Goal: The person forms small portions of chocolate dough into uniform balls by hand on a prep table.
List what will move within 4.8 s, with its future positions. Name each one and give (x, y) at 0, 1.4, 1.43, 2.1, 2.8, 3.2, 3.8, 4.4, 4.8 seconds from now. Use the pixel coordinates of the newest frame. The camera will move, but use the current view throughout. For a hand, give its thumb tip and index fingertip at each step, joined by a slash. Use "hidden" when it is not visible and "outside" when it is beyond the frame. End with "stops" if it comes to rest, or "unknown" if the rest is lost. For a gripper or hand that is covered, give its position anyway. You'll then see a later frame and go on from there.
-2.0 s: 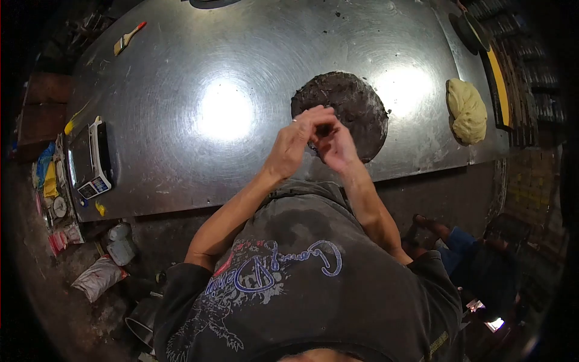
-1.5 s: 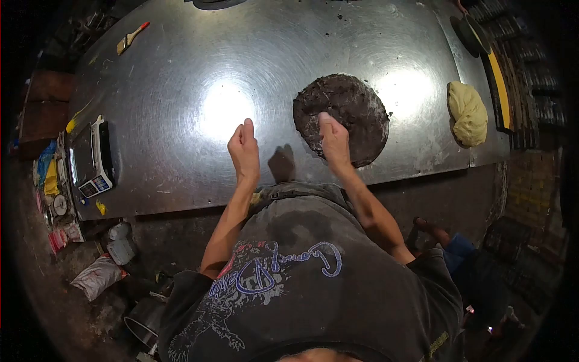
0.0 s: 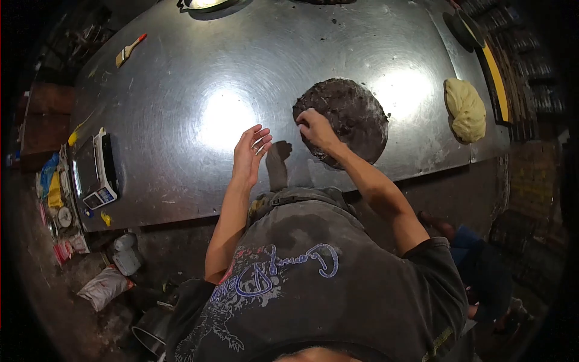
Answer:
small chocolate dough ball: hidden hidden hidden (283, 125) hidden hidden (265, 127) stops
small chocolate dough ball: hidden hidden hidden hidden hidden hidden (351, 120) (320, 123) (300, 126)
left hand: (251, 130)/(260, 127) (265, 121)/(284, 102) (261, 119)/(281, 99) (217, 135)/(222, 127) (241, 97)/(270, 82) (227, 103)/(256, 75) (186, 165)/(188, 161) (259, 108)/(278, 81) (180, 127)/(201, 95)
right hand: (302, 127)/(300, 120) (275, 113)/(275, 75) (273, 120)/(273, 83) (285, 133)/(283, 122) (277, 153)/(265, 126) (264, 155)/(251, 123) (350, 124)/(353, 116) (274, 131)/(266, 103) (262, 146)/(253, 133)

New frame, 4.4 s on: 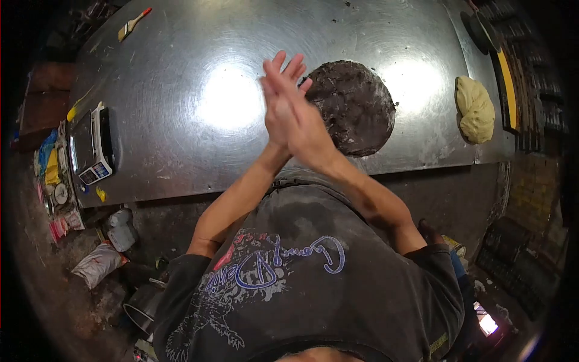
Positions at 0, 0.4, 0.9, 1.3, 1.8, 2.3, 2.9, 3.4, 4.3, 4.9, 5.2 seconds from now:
small chocolate dough ball: (325, 104) (304, 105) (278, 107) (283, 128) stops
small chocolate dough ball: hidden hidden hidden hidden (315, 102) hidden hidden hidden (252, 101) stops
left hand: (261, 80)/(283, 55) (175, 98)/(200, 66) (185, 133)/(188, 125) (194, 119)/(196, 112) (181, 134)/(183, 127) (207, 107)/(214, 101) (280, 65)/(307, 54) (270, 76)/(304, 68) (173, 130)/(180, 119) (176, 115)/(177, 109) (174, 130)/(175, 123)
right hand: (275, 105)/(268, 75) (261, 122)/(253, 107) (278, 115)/(276, 105) (303, 109)/(300, 103) (311, 106)/(312, 101) (334, 94)/(330, 98) (290, 60)/(278, 28) (278, 73)/(290, 35) (263, 122)/(260, 112) (306, 112)/(300, 106) (319, 105)/(317, 96)

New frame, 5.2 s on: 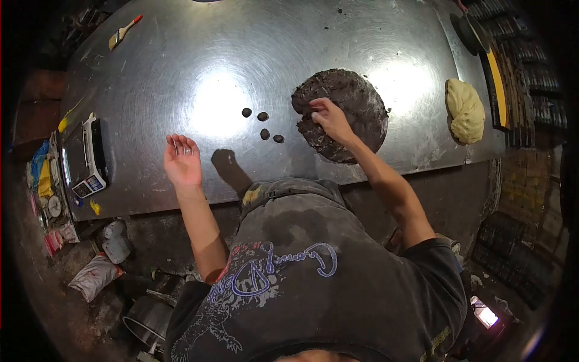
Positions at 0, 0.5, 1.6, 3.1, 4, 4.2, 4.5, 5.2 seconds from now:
small chocolate dough ball: (308, 110) (306, 113) (302, 115) hidden (270, 114) (248, 118) (237, 128) (237, 128)
left hand: (170, 144)/(171, 137) (191, 126)/(194, 119) (303, 119)/(302, 109) (277, 89)/(304, 66) (220, 104)/(254, 82) (177, 132)/(188, 116) (167, 158)/(168, 150) (175, 149)/(176, 142)
right hand: (314, 115)/(312, 106) (307, 117)/(310, 108) (308, 126)/(309, 104) (286, 98)/(280, 58) (270, 120)/(266, 105) (250, 133)/(240, 112) (300, 154)/(295, 147) (311, 132)/(308, 125)

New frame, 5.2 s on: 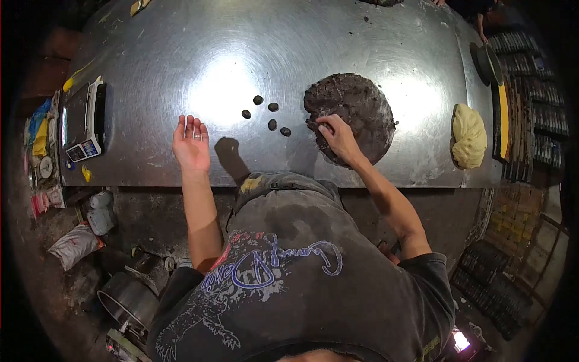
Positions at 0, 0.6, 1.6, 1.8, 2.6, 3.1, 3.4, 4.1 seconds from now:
small chocolate dough ball: (319, 124) (334, 115) hidden hidden (294, 112) (307, 48) (282, 87) (282, 87)
left hand: (181, 124)/(184, 116) (182, 128)/(186, 119) (277, 67)/(299, 57) (324, 82)/(330, 61) (262, 79)/(301, 71) (193, 111)/(201, 101) (189, 126)/(194, 119) (195, 122)/(199, 115)
right hand: (321, 130)/(319, 122) (334, 118)/(335, 108) (300, 108)/(300, 79) (351, 75)/(338, 54) (333, 92)/(332, 75) (308, 60)/(312, 40) (325, 125)/(323, 119) (317, 134)/(313, 127)

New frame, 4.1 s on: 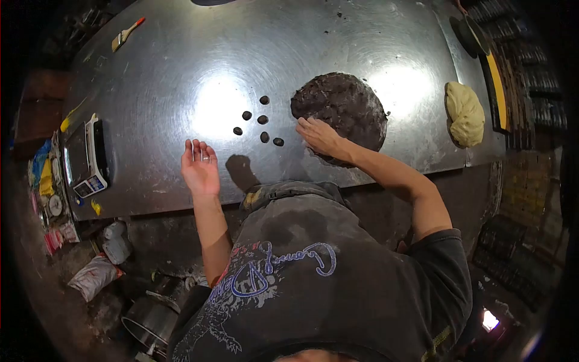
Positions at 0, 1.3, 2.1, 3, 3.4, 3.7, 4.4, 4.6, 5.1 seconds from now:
small chocolate dough ball: hidden hidden (295, 118) (285, 115) (371, 112) (344, 109) (280, 107) (279, 111) (245, 79)
left hand: (188, 148)/(190, 141) (267, 96)/(299, 79) (259, 92)/(301, 83) (280, 110)/(291, 110) (312, 95)/(323, 99) (272, 78)/(309, 65) (244, 88)/(287, 71) (227, 99)/(272, 76) (185, 139)/(192, 127)
right hand: (308, 139)/(303, 133) (291, 92)/(289, 58) (298, 130)/(297, 107) (364, 100)/(350, 94) (383, 100)/(370, 91) (294, 115)/(283, 80) (305, 85)/(302, 62) (280, 121)/(270, 101) (258, 102)/(249, 81)

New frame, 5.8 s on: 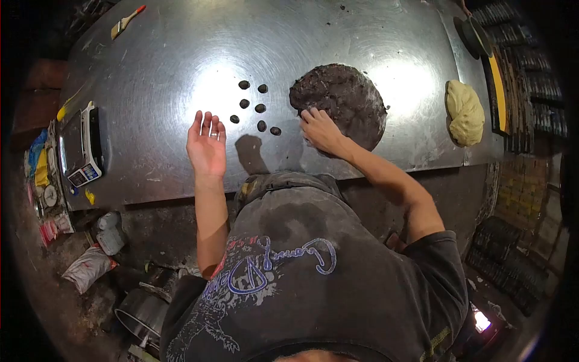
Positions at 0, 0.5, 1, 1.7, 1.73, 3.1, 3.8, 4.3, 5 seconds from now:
small chocolate dough ball: hidden hidden hidden hidden hidden (346, 114) (331, 114) (320, 115) (340, 101)
left hand: (196, 120)/(201, 112) (190, 138)/(194, 130) (196, 118)/(201, 111) (204, 114)/(208, 108) (204, 115)/(207, 108) (198, 129)/(201, 121) (236, 77)/(268, 54) (222, 93)/(235, 84) (227, 118)/(233, 113)
right hand: (307, 132)/(305, 126) (312, 123)/(311, 116) (339, 64)/(342, 65) (314, 136)/(308, 129) (313, 136)/(306, 129) (347, 99)/(339, 89) (272, 117)/(270, 78) (327, 102)/(316, 103) (345, 104)/(342, 102)

